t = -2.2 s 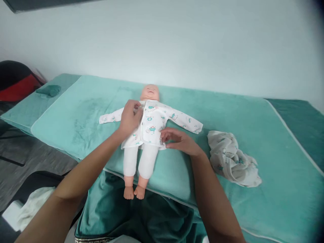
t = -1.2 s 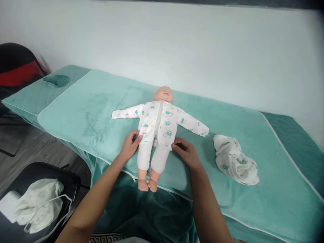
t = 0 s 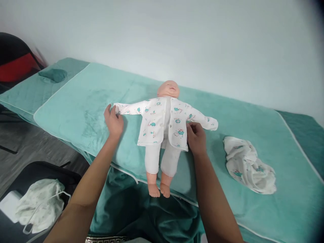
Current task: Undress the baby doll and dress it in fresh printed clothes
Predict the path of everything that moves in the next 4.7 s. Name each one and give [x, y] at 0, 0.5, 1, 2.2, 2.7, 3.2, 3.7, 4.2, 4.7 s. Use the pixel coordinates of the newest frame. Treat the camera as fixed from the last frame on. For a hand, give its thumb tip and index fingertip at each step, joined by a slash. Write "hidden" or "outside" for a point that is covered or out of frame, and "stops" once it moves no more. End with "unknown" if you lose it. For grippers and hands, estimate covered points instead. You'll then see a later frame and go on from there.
baby doll: [164, 131] [164, 131] [164, 131] [166, 124] [168, 116] stops
white printed baby shirt: [165, 123] [166, 123] [167, 123] [174, 114] [179, 107] [172, 109] stops
white printed baby pants: [249, 165] [249, 165] [249, 165] [249, 165] [249, 165] [249, 165] [238, 164] [173, 163] [137, 165]
left hand: [117, 116]/[117, 106] [121, 116]/[123, 110] [122, 114]/[122, 109] [154, 106]/[155, 104] [151, 107]/[153, 105] [146, 131]/[144, 125] [150, 167]/[150, 151] [159, 182]/[161, 159] [121, 150]/[126, 151]
right hand: [185, 124]/[186, 126] [186, 129]/[186, 133] [183, 133]/[184, 139] [189, 126]/[184, 117] [186, 121]/[185, 110] [194, 150]/[195, 141] [236, 175]/[242, 171] [198, 165]/[188, 144] [168, 178]/[172, 165]

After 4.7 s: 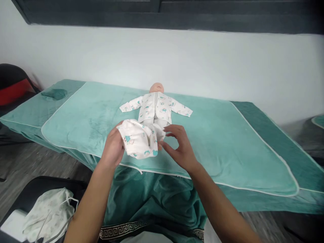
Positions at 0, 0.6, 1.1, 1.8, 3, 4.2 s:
white printed baby pants: [141, 139] [133, 132] [134, 134] [129, 135] [145, 141] [144, 145]
left hand: [131, 125]/[134, 128] [123, 112]/[125, 104] [129, 114]/[125, 100] [119, 106]/[109, 77] [146, 125]/[146, 128] [147, 119]/[144, 123]
right hand: [161, 142]/[162, 131] [147, 142]/[153, 146] [149, 132]/[140, 125] [153, 115]/[150, 118] [153, 113]/[154, 112] unknown

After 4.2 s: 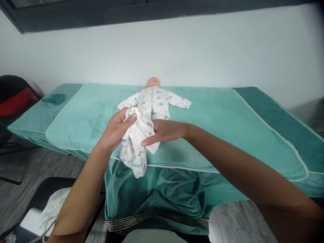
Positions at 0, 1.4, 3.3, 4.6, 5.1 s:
white printed baby pants: [137, 140] [151, 152] [160, 124] [156, 121] [153, 123]
left hand: [137, 114]/[137, 119] [154, 138]/[154, 137] [171, 102]/[164, 103] [158, 102]/[158, 107] [152, 103]/[150, 107]

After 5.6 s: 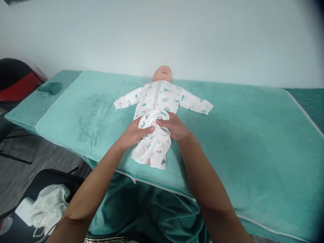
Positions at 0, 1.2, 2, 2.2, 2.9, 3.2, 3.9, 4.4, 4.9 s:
white printed baby shirt: [158, 98] [158, 98] [158, 98] [158, 98] [158, 98] [158, 98] [158, 98] [159, 101] [163, 104]
white printed baby pants: [153, 140] [156, 159] [153, 159] [153, 158] [147, 146] [149, 141] [149, 141] [153, 143] [153, 143]
left hand: [156, 128]/[155, 119] [142, 159]/[145, 160] [135, 154]/[136, 160] [134, 148]/[135, 152] [138, 121]/[135, 122] [141, 114]/[138, 114] [135, 125]/[134, 128] [149, 121]/[150, 111] unknown
right hand: [155, 121]/[151, 119] [149, 143]/[151, 137] [149, 141]/[149, 138] [146, 141]/[149, 138] [147, 145]/[146, 135] [149, 131]/[151, 133] [149, 129]/[152, 129] [158, 122]/[160, 117] [210, 112]/[210, 116]

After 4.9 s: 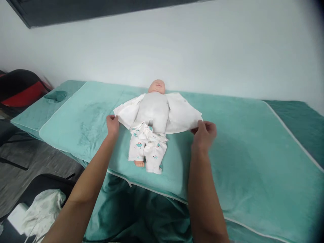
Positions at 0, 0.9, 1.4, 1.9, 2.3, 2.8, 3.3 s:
white printed baby shirt: [157, 112] [152, 108] stops
white printed baby pants: [148, 146] [145, 144] [144, 138] [148, 133] stops
right hand: [197, 120]/[197, 124] [165, 136]/[168, 138] [164, 120]/[165, 122] [165, 108]/[168, 111] [164, 121]/[164, 118] [163, 121]/[168, 120] [163, 113]/[171, 115]

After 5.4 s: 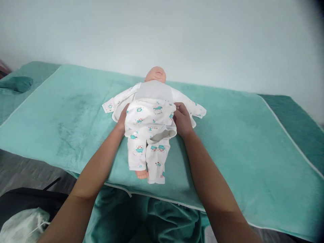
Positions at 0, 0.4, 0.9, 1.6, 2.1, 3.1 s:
right hand: [170, 110]/[173, 109] [170, 110]/[169, 111] [172, 109]/[173, 108] [169, 96]/[169, 98] [167, 95]/[170, 97] [170, 103]/[170, 105]

